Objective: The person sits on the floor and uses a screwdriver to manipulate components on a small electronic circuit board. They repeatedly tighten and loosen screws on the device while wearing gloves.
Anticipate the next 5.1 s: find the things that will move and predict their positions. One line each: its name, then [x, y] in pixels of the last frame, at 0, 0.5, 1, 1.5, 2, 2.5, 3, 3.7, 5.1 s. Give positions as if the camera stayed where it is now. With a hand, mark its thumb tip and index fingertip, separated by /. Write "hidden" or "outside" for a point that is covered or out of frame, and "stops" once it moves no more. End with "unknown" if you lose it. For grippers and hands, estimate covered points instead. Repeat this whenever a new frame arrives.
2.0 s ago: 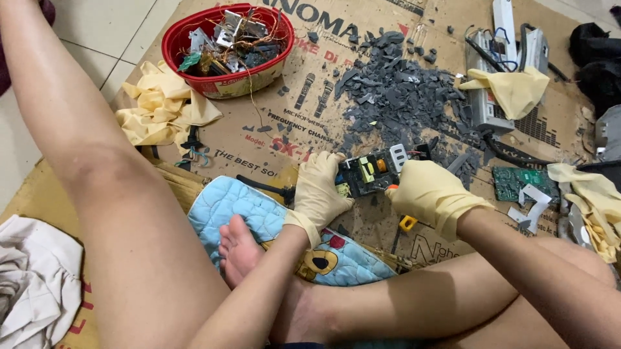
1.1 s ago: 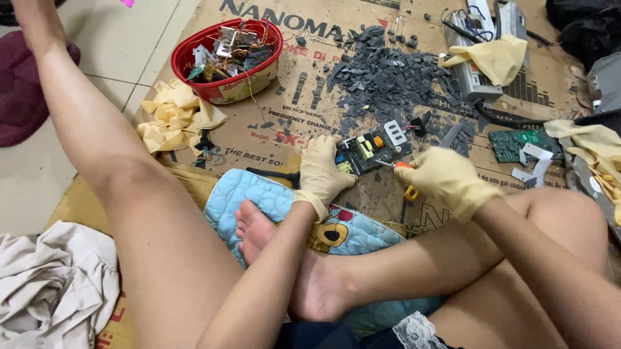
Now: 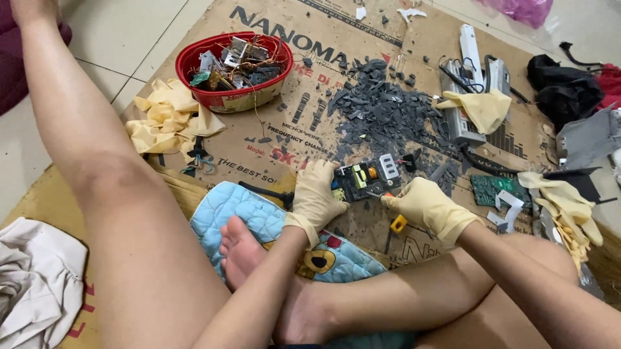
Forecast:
circuit board with yellow transformers: [363, 179] [361, 180] [362, 187] [358, 187] [354, 190] [351, 192] [356, 192] [348, 194] [351, 189]
orange and blue screwdriver: [388, 197] [388, 206] [386, 212] [383, 214] [380, 219] [376, 221] [377, 220] [391, 212] [398, 208]
left hand: [347, 210]/[339, 165] [345, 210]/[337, 167] [370, 209]/[348, 192] [364, 207]/[347, 206] [363, 205]/[352, 206] [367, 206]/[349, 201] [355, 199]/[352, 206] [321, 188]/[295, 163] [332, 199]/[308, 182]
right hand: [388, 202]/[397, 212] [385, 214]/[390, 220] [382, 217]/[385, 224] [382, 217]/[381, 224] [377, 224]/[379, 236] [375, 223]/[378, 231] [373, 226]/[374, 238] [374, 219]/[379, 231] [387, 221]/[387, 226]

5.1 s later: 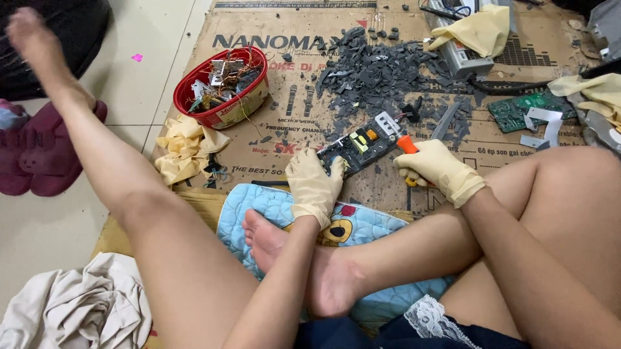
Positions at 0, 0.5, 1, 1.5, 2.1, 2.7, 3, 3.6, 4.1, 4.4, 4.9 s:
orange and blue screwdriver: [408, 146] [392, 171] [390, 170] [394, 158] [395, 162] [393, 166] [390, 168] [391, 164] [393, 168] [397, 174] [386, 172]
left hand: [343, 162]/[316, 153] [353, 180]/[329, 153] [356, 187]/[331, 150] [360, 189]/[334, 154] [359, 188]/[329, 154] [366, 168]/[355, 154] [369, 158]/[358, 159] [350, 149]/[300, 118] [361, 174]/[325, 148] [358, 181]/[327, 152] [361, 183]/[335, 141]
right hand: [400, 164]/[403, 168] [392, 165]/[394, 190] [383, 165]/[397, 179] [382, 165]/[400, 167] [388, 160]/[408, 178] [395, 165]/[403, 188] [393, 166]/[399, 191] [391, 164]/[402, 190] [390, 172]/[399, 192] [399, 175]/[410, 199] [381, 165]/[392, 183]

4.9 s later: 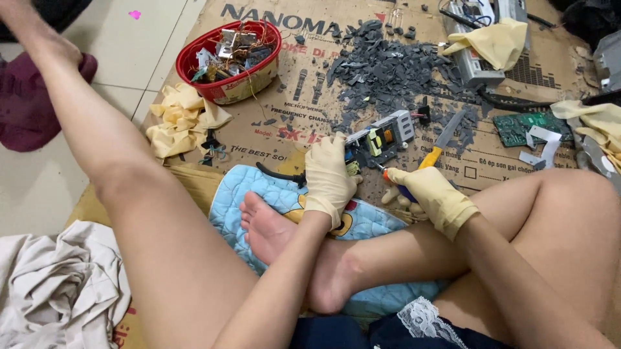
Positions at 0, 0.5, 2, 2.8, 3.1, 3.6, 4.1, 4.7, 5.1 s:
orange and blue screwdriver: [390, 175] [387, 169] [375, 175] [372, 162] [378, 159] [379, 160] [378, 164] [374, 162] [384, 157]
right hand: [386, 168]/[394, 187] [382, 161]/[392, 179] [373, 171]/[373, 198] [359, 164]/[384, 175] [377, 161]/[382, 176] [376, 158]/[393, 171] [372, 166]/[385, 176] [368, 161]/[385, 173] [379, 160]/[397, 172]

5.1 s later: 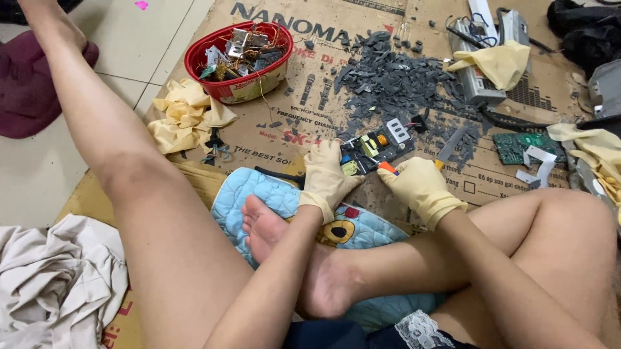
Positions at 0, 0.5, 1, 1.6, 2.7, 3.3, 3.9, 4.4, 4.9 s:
circuit board with yellow transformers: [372, 149] [370, 151] [373, 154] [369, 157] [372, 157] [370, 158] [379, 163] [374, 162] [371, 162]
orange and blue screwdriver: [386, 169] [388, 169] [388, 173] [387, 176] [427, 187] [424, 186] [421, 187] [420, 188] [384, 179]
left hand: [364, 182]/[342, 140] [364, 182]/[340, 141] [365, 153]/[358, 156] [357, 162]/[356, 143] [362, 162]/[361, 140] [362, 156]/[362, 142] [363, 147]/[362, 140] [351, 154]/[334, 145] [354, 195]/[334, 146]
right hand: [381, 171]/[397, 184] [382, 173]/[397, 182] [382, 177]/[398, 187] [383, 179]/[396, 187] [423, 189]/[431, 203] [420, 188]/[429, 202] [415, 191]/[425, 204] [414, 193]/[424, 202] [383, 184]/[384, 176]

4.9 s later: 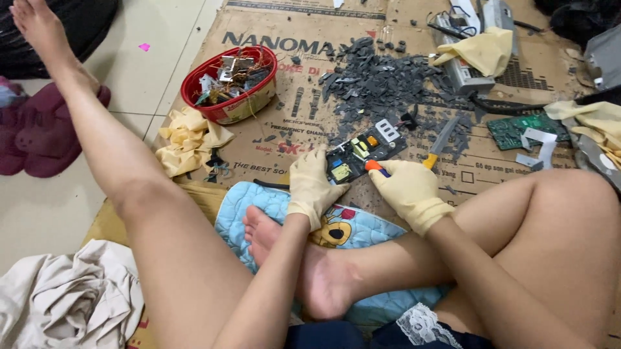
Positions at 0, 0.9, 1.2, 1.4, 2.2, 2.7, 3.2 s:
orange and blue screwdriver: [375, 168] [367, 175] [366, 177] [377, 172] [376, 189] [375, 189] hidden
left hand: [350, 187]/[324, 143] [347, 187]/[323, 140] [349, 186]/[322, 140] [349, 187]/[322, 141] [350, 187]/[322, 141] [350, 185]/[323, 160] [358, 174]/[338, 151]
right hand: [373, 172]/[376, 165] [368, 182]/[371, 174] [366, 185]/[369, 172] [375, 177]/[382, 163] [385, 191]/[387, 183] [393, 174]/[382, 172] [367, 158]/[363, 172]

